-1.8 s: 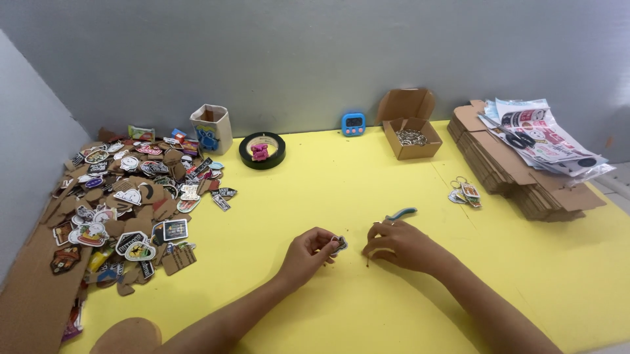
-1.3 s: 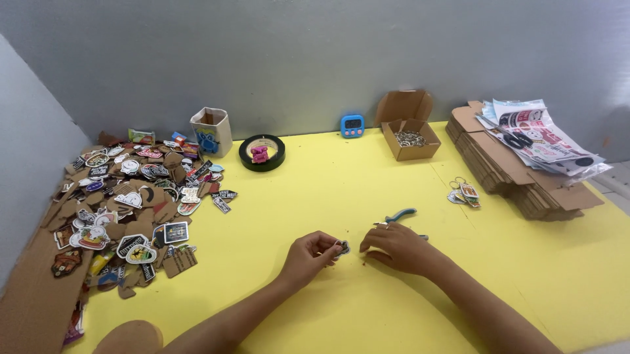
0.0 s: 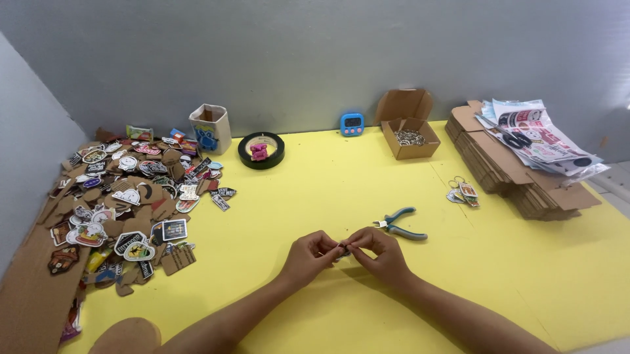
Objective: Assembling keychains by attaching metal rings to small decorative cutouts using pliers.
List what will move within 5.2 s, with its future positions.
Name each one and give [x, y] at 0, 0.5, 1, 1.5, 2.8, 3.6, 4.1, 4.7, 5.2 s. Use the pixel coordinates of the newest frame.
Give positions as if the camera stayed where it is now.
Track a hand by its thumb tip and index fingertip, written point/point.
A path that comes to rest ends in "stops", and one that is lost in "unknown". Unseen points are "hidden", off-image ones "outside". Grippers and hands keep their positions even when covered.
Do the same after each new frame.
small printed cutout with dark red back: [343, 250] [342, 250] [339, 251] [330, 253] [331, 250] stops
left hand: [344, 253]/[338, 248] [343, 251]/[337, 248] [342, 246]/[333, 256] [336, 250]/[325, 260] [339, 250]/[338, 248] [340, 250]/[340, 248] [343, 252]/[341, 250] [337, 242]/[334, 244] [338, 244]/[336, 245]
right hand: [349, 249]/[353, 248] [348, 249]/[352, 249] [348, 251]/[351, 258] [343, 253]/[350, 262] [344, 245]/[344, 242] [345, 248]/[351, 230] [348, 249]/[352, 242] [341, 250]/[342, 248] [340, 247]/[345, 243]

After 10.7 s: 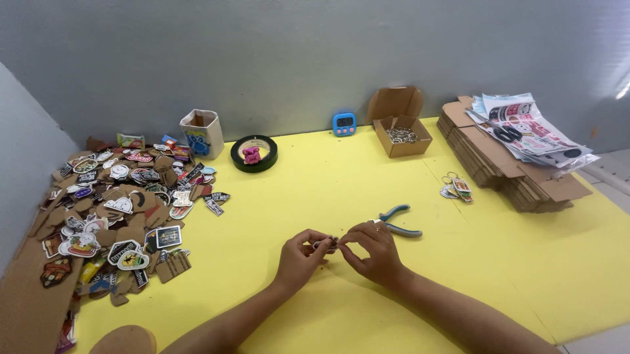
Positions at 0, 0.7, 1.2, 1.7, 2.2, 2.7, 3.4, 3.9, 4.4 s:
left hand: [330, 241]/[331, 244] [333, 244]/[334, 245] [333, 243]/[332, 245] [326, 237]/[327, 239] [330, 239]/[319, 228] [325, 238]/[336, 235] [330, 241]/[335, 241] stops
right hand: [343, 242]/[342, 245] [342, 239]/[344, 241] [336, 245]/[339, 240] [356, 238]/[356, 239] [343, 247]/[343, 246] [341, 245]/[338, 244] [349, 240]/[350, 242] stops

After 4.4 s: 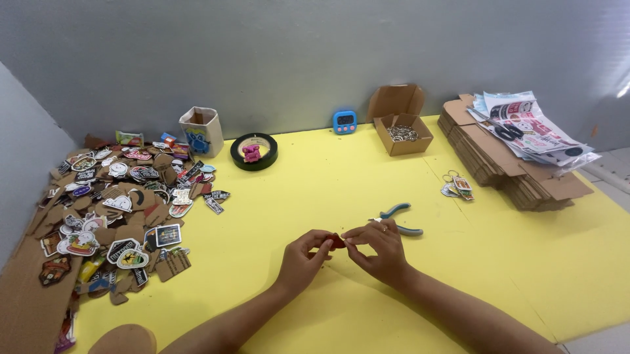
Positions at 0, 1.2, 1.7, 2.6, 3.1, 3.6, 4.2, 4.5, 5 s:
left hand: [331, 241]/[336, 239] [332, 244]/[336, 241] [332, 245]/[337, 241] [333, 245]/[339, 240] [334, 246]/[338, 244] [326, 237]/[321, 234] [323, 236]/[326, 234] [326, 237]/[325, 231] [331, 240]/[332, 224]
right hand: [349, 238]/[352, 245] [339, 243]/[345, 247] [338, 244]/[345, 247] [343, 237]/[347, 240] [344, 242]/[346, 243] [348, 236]/[346, 237] [343, 246]/[339, 244] stops

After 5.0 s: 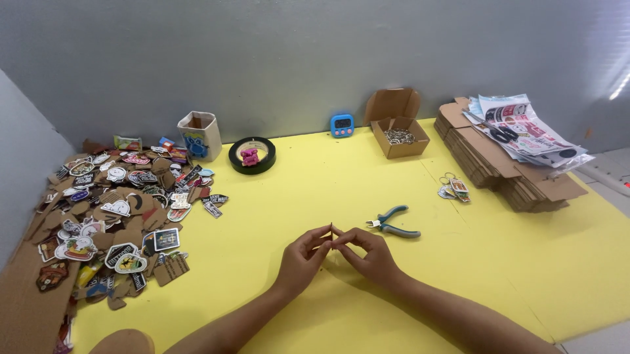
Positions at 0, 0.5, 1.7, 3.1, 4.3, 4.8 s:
small printed cutout with dark red back: [333, 236] [328, 237] [336, 243] [335, 250] [332, 242] [334, 243]
tiny metal eye pin: hidden hidden [341, 236] hidden [368, 208] [371, 210]
left hand: [330, 243]/[331, 226] [322, 238]/[328, 230] [331, 244]/[333, 243] [334, 249]/[336, 248] [327, 243]/[327, 244] [329, 244]/[330, 244]
right hand: [338, 246]/[336, 247] [336, 253]/[333, 249] [350, 239]/[349, 239] [339, 242]/[345, 247] [372, 209]/[371, 208] [386, 186]/[385, 184]

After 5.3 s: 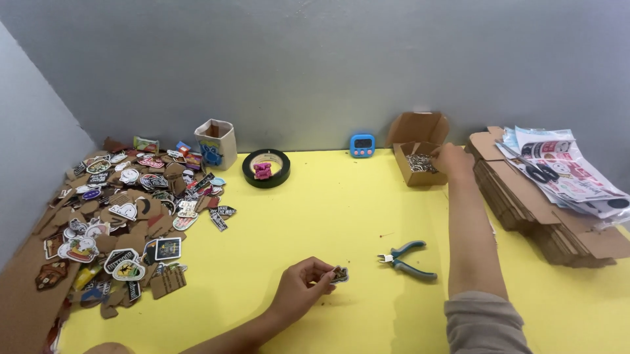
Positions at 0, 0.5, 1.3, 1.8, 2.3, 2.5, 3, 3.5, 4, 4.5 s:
small printed cutout with dark red back: [339, 274] [337, 279] [342, 292] [339, 296] stops
tiny metal eye pin: hidden hidden [404, 181] [354, 262] [343, 269] [342, 270] [342, 273] [343, 280] stops
left hand: [334, 274]/[334, 275] [331, 277]/[332, 278] [338, 289]/[341, 281] [341, 292]/[333, 289] [346, 290]/[334, 268] [344, 288]/[337, 270] [338, 282]/[334, 264] [341, 284]/[342, 280] [341, 285]/[338, 286] [341, 287]/[342, 287]
right hand: [431, 162]/[430, 157] [441, 167]/[439, 163] [409, 181]/[404, 187] [357, 259]/[357, 265] [345, 267]/[344, 272] [343, 270]/[343, 274] [350, 275]/[346, 277] [347, 281]/[346, 281] [346, 283]/[346, 284] [345, 287]/[340, 283]

